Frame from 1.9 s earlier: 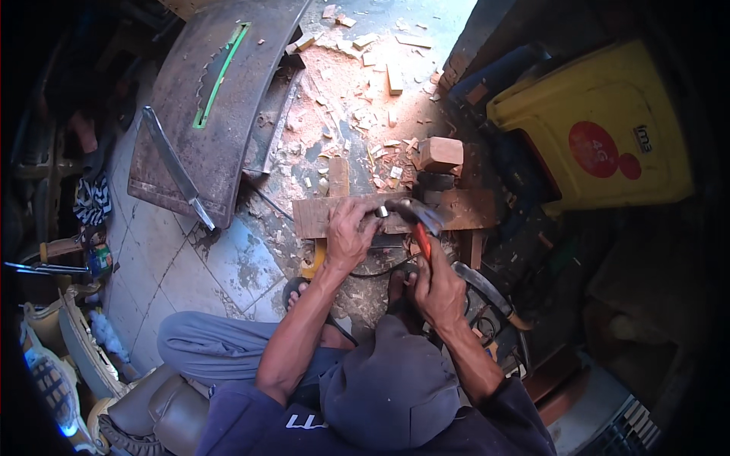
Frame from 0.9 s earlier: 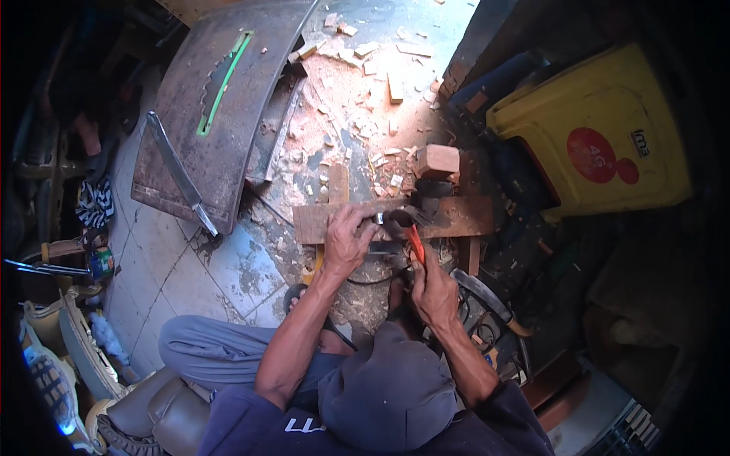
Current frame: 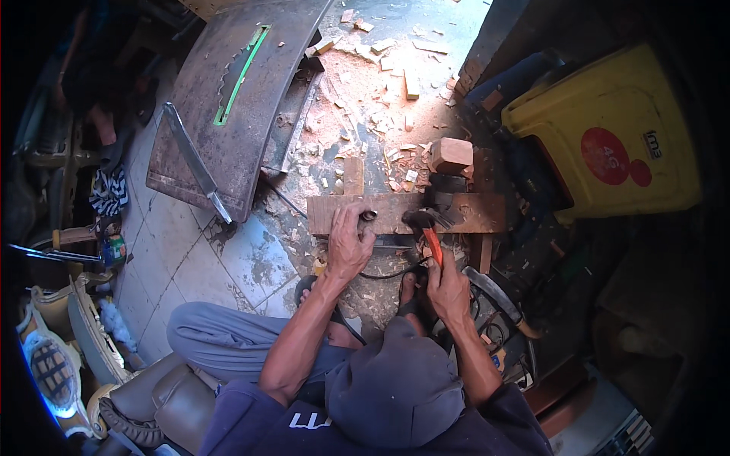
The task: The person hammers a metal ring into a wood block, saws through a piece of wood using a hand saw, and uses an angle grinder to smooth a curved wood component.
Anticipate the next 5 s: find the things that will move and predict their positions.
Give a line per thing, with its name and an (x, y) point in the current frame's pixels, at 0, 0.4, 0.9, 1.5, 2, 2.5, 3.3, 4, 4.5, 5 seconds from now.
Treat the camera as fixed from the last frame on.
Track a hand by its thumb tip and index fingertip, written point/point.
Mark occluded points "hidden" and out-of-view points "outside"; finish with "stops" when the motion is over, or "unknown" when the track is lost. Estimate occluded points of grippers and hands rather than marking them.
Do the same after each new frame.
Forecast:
claw hammer with orange handle: (431, 239) (435, 239) (434, 239) (412, 240) (412, 240) (414, 238) (415, 229) (414, 253) (410, 248) (411, 232)
right hand: (433, 262)/(438, 248) (436, 261)/(440, 251) (434, 262)/(440, 255) (412, 264)/(421, 244) (415, 264)/(420, 249) (413, 261)/(418, 250) (414, 257)/(421, 244) (408, 264)/(415, 253) (406, 262)/(415, 251) (410, 254)/(421, 248)

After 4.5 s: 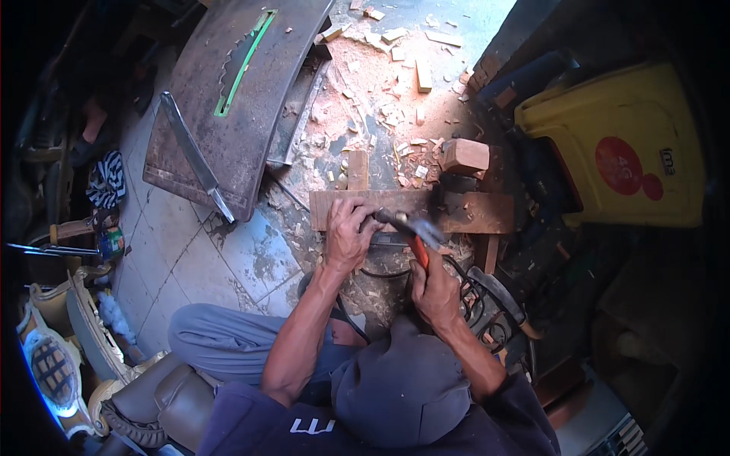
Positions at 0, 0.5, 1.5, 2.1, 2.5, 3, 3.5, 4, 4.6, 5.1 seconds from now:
claw hammer with orange handle: (420, 247) (422, 232) (431, 235) (431, 239) (432, 253) (426, 273) (446, 287) (479, 300) (475, 306) (466, 307)
small metal ring: (376, 214) (382, 211) (386, 207) (388, 195) (456, 147) (460, 153) (467, 160) (467, 163) (466, 157) (469, 148)
left hand: (379, 224)/(373, 207) (379, 223)/(374, 209) (350, 203)/(378, 209) (396, 202)/(393, 187) (457, 163)/(454, 129) (466, 170)/(460, 139) (466, 176)/(468, 150) (468, 179)/(469, 150) (453, 173)/(459, 134) (463, 167)/(467, 135)
right hand: (415, 261)/(424, 251) (421, 254)/(431, 248) (429, 255)/(439, 253) (429, 259)/(438, 256) (430, 270)/(437, 266) (429, 292)/(436, 283) (448, 307)/(455, 298) (478, 320)/(485, 315) (474, 325)/(481, 320) (466, 328)/(472, 319)

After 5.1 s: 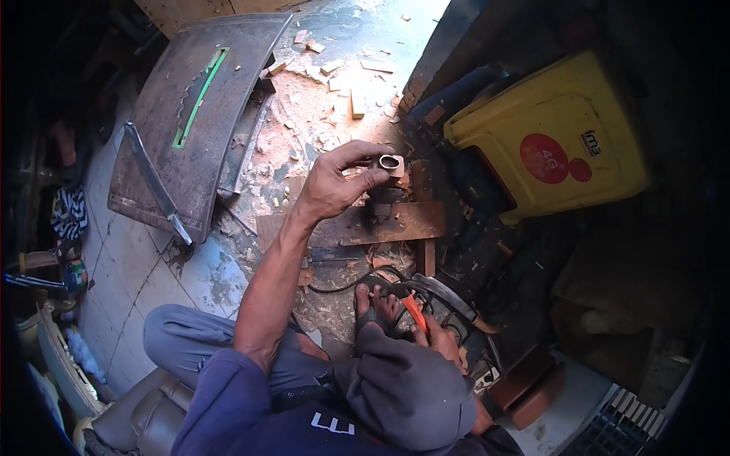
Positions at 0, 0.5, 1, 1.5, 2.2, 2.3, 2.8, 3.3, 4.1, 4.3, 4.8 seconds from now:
claw hammer with orange handle: (413, 310) (415, 310) (414, 312) (414, 310) (412, 309) (412, 308) (423, 295) (467, 197) (456, 181) (443, 185) (435, 181)
left hand: (385, 179)/(387, 151) (392, 181)/(388, 138) (365, 172)/(383, 141) (361, 179)/(384, 145) (379, 170)/(385, 150) (380, 170)/(385, 149) (389, 177)/(389, 151) (386, 177)/(386, 156) (386, 178)/(390, 155) (390, 179)/(394, 157) (385, 175)/(390, 157)
right hand: (415, 328)/(421, 321) (415, 329)/(422, 319) (414, 329)/(420, 319) (414, 328)/(421, 318) (414, 328)/(420, 319) (414, 328)/(420, 319) (425, 314)/(429, 298) (460, 232)/(468, 205) (460, 217)/(466, 186) (454, 222)/(461, 191) (447, 221)/(451, 190)

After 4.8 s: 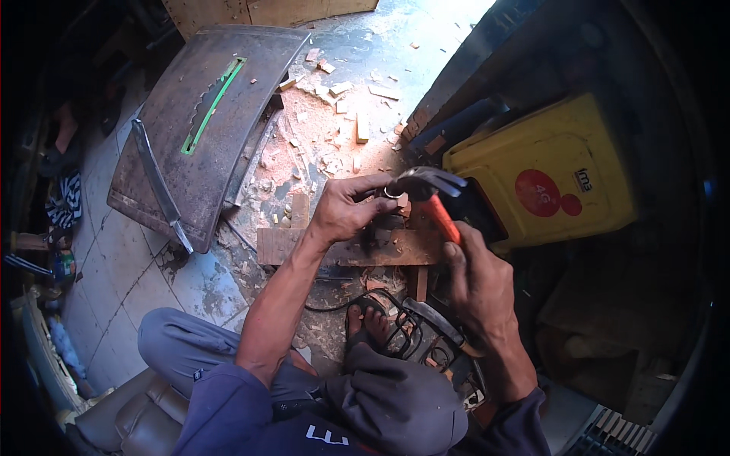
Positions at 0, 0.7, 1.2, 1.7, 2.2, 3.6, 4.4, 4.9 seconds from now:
claw hammer with orange handle: (440, 212) (455, 213) (435, 216) (446, 220) (440, 214) (465, 229) (462, 236) (462, 242)
small metal ring: (391, 192) (392, 191) (391, 191) (392, 189) (391, 188) (392, 188) (367, 175) (375, 171)
left hand: (391, 202)/(397, 185) (390, 202)/(399, 186) (393, 201)/(402, 180) (392, 201)/(402, 181) (391, 202)/(399, 178) (389, 195)/(396, 178) (376, 184)/(376, 163) (372, 180)/(374, 153)
right hand: (448, 250)/(454, 222) (462, 244)/(468, 218) (446, 249)/(451, 227) (450, 245)/(458, 226) (448, 243)/(456, 221) (466, 253)/(470, 238) (459, 262)/(463, 249) (457, 270)/(461, 255)

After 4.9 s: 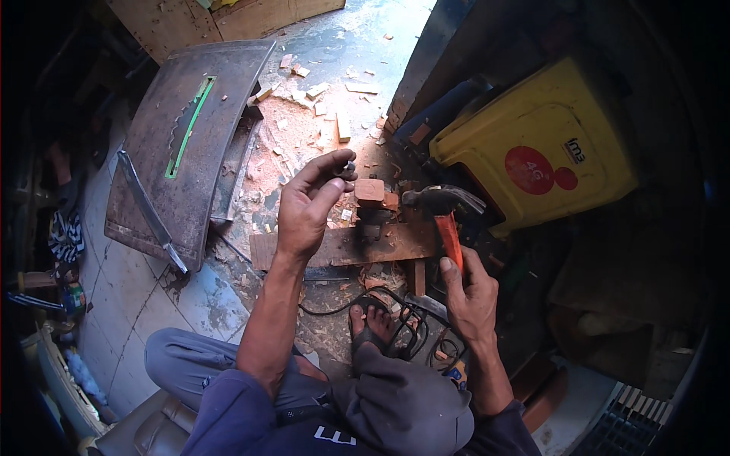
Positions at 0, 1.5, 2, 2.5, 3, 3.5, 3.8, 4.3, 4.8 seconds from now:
claw hammer with orange handle: (448, 233) (419, 205) (376, 160) (387, 181) (388, 185) (384, 192) (390, 187) (379, 185) (407, 171)
small metal ring: (348, 171) (371, 186) (376, 186) (382, 188) hidden hidden hidden hidden (379, 186)
left hand: (346, 181)/(346, 153) (373, 200)/(372, 176) (375, 200)/(376, 179) (379, 201)/(381, 182) (380, 201)/(381, 181) (379, 200)/(382, 180) (381, 200)/(382, 180) (380, 197)/(380, 175) (380, 209)/(377, 175)
right hand: (446, 262)/(449, 246) (438, 242)/(442, 207) (431, 212)/(419, 160) (453, 217)/(435, 175) (445, 222)/(429, 186) (440, 220)/(434, 184) (449, 223)/(433, 188) (442, 210)/(428, 177) (442, 211)/(441, 178)

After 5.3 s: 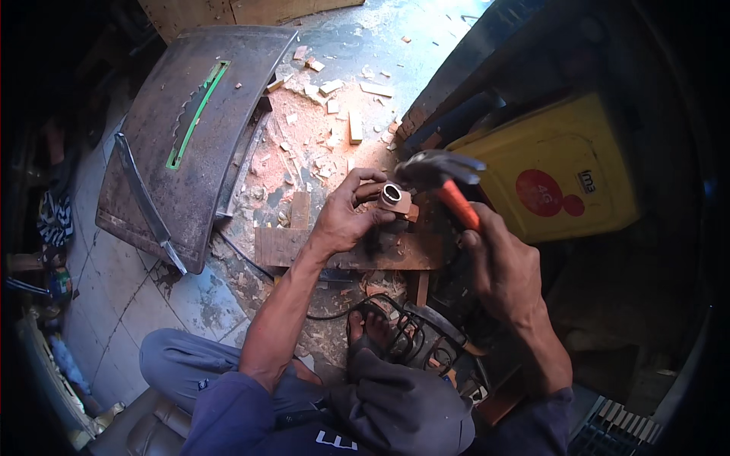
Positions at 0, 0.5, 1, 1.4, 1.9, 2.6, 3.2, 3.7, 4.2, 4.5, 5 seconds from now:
claw hammer with orange handle: (456, 202) (440, 301) (421, 332) (434, 336) stops
small metal ring: (391, 194) (324, 186) (348, 189) hidden hidden hidden hidden hidden hidden hidden hidden
left hand: (391, 215)/(384, 180) (336, 183)/(337, 180) (341, 183)/(348, 178) (391, 213)/(375, 180) (396, 212)/(380, 188) (396, 229)/(374, 192) (398, 224)/(373, 199) (394, 210)/(373, 200) (402, 213)/(376, 202) (406, 213)/(382, 202) (415, 217)/(392, 200)
right hand: (469, 235)/(469, 204) (439, 319)/(442, 323) (428, 337)/(434, 334) (423, 202)/(420, 193) (395, 166)/(373, 174) (448, 199)/(433, 197) (381, 167)/(378, 180) (353, 189)/(363, 185) (374, 167)/(372, 190) (365, 166)/(382, 189) (394, 172)/(405, 193)

